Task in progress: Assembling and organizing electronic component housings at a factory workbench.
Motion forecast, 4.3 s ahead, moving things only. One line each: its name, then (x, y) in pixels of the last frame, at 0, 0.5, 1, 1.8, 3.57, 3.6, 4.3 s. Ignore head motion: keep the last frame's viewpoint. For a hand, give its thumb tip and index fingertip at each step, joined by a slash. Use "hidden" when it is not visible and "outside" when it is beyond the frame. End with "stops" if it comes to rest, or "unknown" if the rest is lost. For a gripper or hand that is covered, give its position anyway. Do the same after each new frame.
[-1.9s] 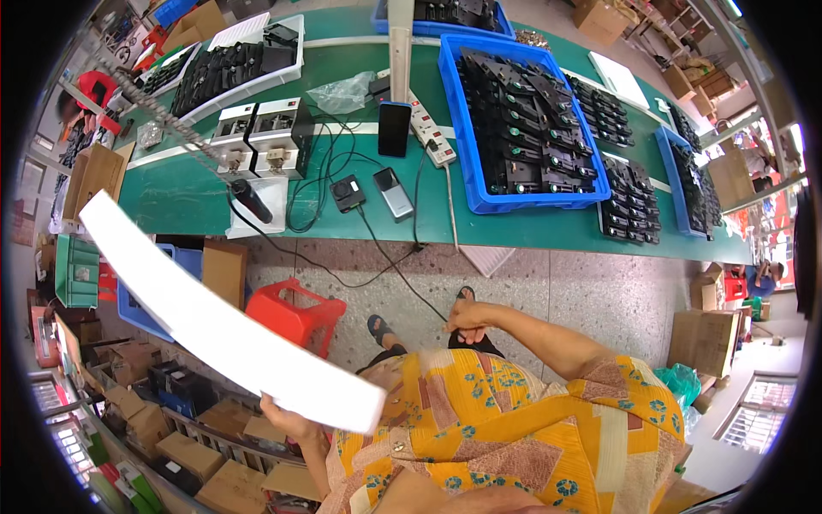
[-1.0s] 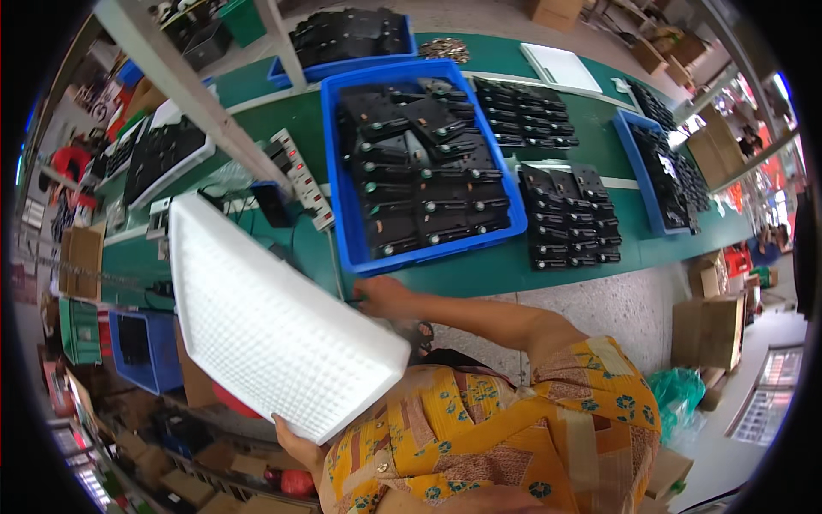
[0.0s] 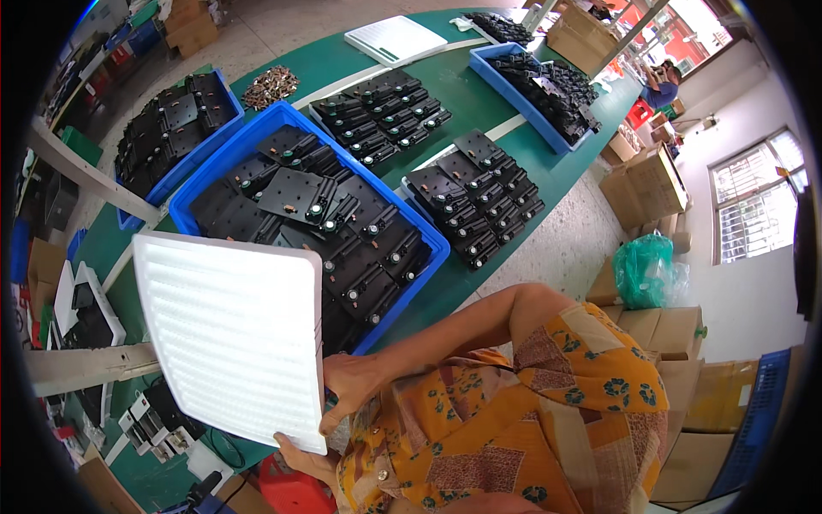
empty white foam tray: (234, 337) (375, 104) (427, 64) hidden hidden hidden hidden
left hand: (303, 435)/(285, 426) (317, 339)/(297, 329) (336, 331)/(329, 325) (336, 301)/(331, 293) (441, 159)/(420, 173) stops
right hand: (331, 433)/(300, 401) (418, 156)/(413, 161) (440, 86)/(437, 92) (507, 115)/(505, 119) (526, 246)/(515, 244) (526, 246)/(515, 243) (533, 232)/(517, 231)

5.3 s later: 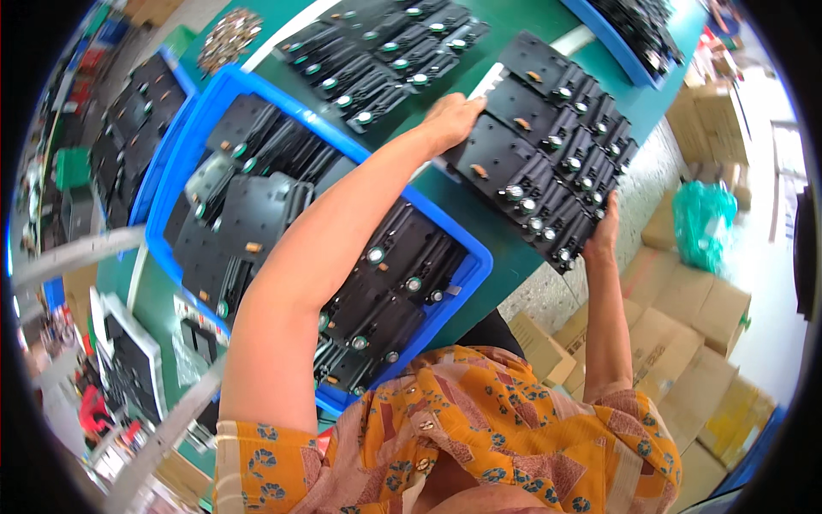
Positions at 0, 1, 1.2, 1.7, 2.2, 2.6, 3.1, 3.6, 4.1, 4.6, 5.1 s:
white tray of black housings: (542, 148) (358, 380) (370, 433) (406, 493) (401, 505) outside outside (317, 499) (263, 472) (228, 450) (215, 450)
left hand: (482, 101)/(466, 120) (288, 377)/(312, 358) (327, 427)/(345, 412) (420, 473)/(427, 459) (431, 489)/(430, 476) (423, 510)/(421, 500) (416, 513)/(415, 505) (351, 496)/(350, 487) (292, 474)/(297, 466) (255, 455)/(260, 448) (240, 451)/(246, 443)
right hand: (612, 190)/(594, 183) (565, 147)/(517, 134) (512, 197)/(475, 173) (389, 381)/(382, 346) (377, 458)/(384, 444) (350, 492)/(359, 480) (341, 487)/(351, 478) (275, 466)/(283, 450) (223, 435)/(229, 419) (194, 413)/(199, 395) (174, 428)/(176, 416)

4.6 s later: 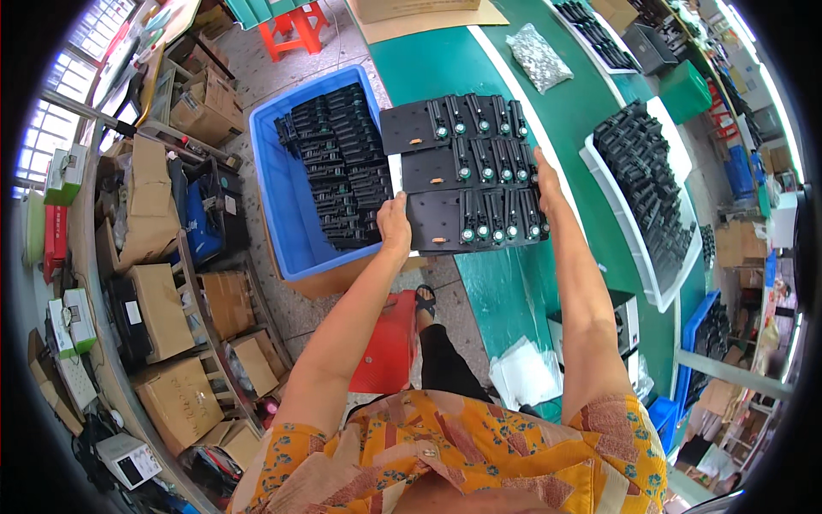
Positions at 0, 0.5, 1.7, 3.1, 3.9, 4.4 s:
white tray of black housings: (465, 173) (460, 120) (461, 79) (471, 64) stops
black cable: hidden hidden hidden hidden (483, 463) (506, 483)
left hand: (399, 192)/(406, 206) (398, 141)/(403, 159) (397, 103)/(383, 112) (282, 393)/(284, 387) (295, 384)/(297, 379) (364, 351)/(367, 347)
right hand: (535, 147)/(531, 161) (559, 103)/(553, 111) (510, 141)/(506, 135) (413, 312)/(413, 304) (437, 481)/(434, 482) outside/(481, 511)

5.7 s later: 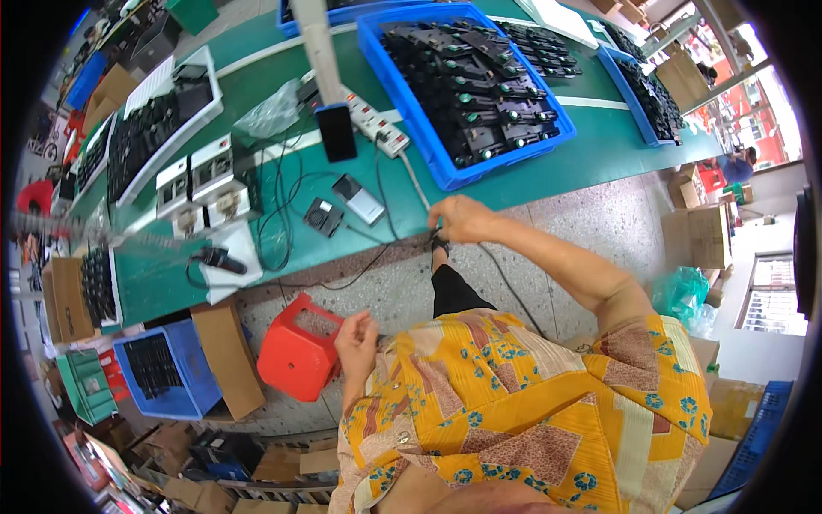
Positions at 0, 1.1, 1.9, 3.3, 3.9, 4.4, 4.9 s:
white tray of black housings: (537, 49) (525, 51) (523, 50) (532, 56) (537, 61) (547, 79) (545, 83)
left hand: (371, 322)/(364, 310) (503, 75)/(504, 68) (490, 3)/(469, 8) (508, 18)/(486, 26) (514, 31)/(490, 43) (530, 47)/(497, 55) (524, 44)/(519, 58)
right hand: (449, 234)/(435, 227) (530, 77)/(529, 78) (534, 72)/(533, 74) (559, 75)/(555, 79) (564, 95)/(559, 98) (577, 119)/(575, 122) (581, 121)/(578, 122)

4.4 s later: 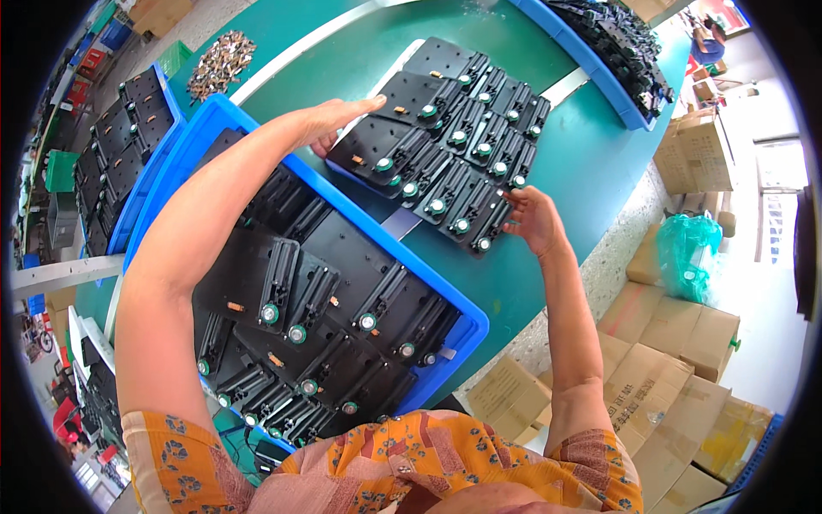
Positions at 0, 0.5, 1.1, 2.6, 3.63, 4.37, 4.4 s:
white tray of black housings: (441, 139) (439, 147) (432, 152) outside outside outside outside
left hand: (383, 99)/(347, 123) (378, 82)/(385, 104) (381, 87)/(383, 111) outside/(303, 496) outside outside outside
right hand: (516, 190)/(514, 194) (524, 190)/(519, 192) (530, 183)/(505, 175) (533, 281)/(512, 232) outside outside outside

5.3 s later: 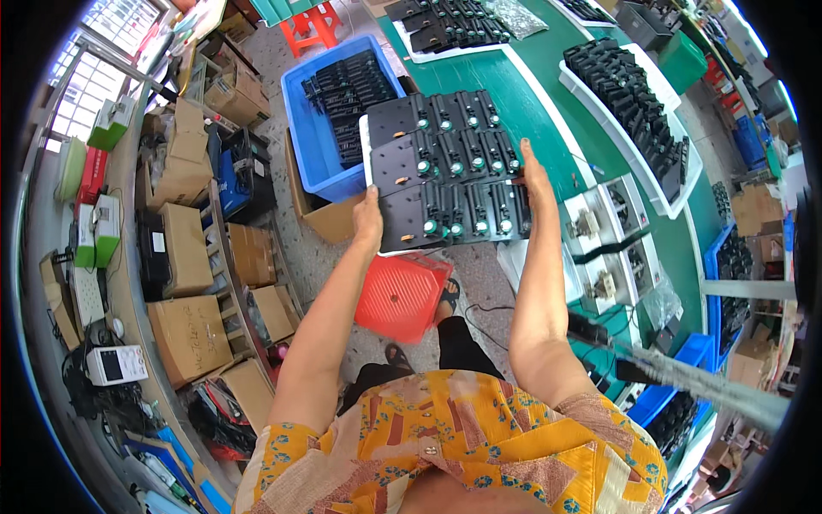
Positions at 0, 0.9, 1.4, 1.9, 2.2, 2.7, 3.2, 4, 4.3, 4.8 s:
white tray of black housings: (446, 171) (487, 104) (499, 104) (489, 102) stops
red plastic stool: (401, 296) (401, 296) (401, 296) (401, 296) (397, 285) (354, 325) (359, 316) hidden hidden hidden
left hand: (371, 186)/(381, 195) (432, 114)/(435, 137) (451, 121)/(448, 138) (441, 228)/(435, 224) (422, 300)/(417, 272) (362, 358)/(351, 354) (351, 362)/(350, 363) (312, 228)/(310, 229) (363, 148)/(362, 149) (371, 162)/(370, 165)
right hand: (523, 139)/(521, 157) (554, 89)/(558, 112) (558, 87)/(565, 109) (564, 78)/(575, 90) (473, 156)/(473, 157) (466, 175)/(468, 176) (473, 184)/(479, 187) (461, 191)/(467, 185) (452, 196)/(459, 180) (470, 209)/(472, 201)

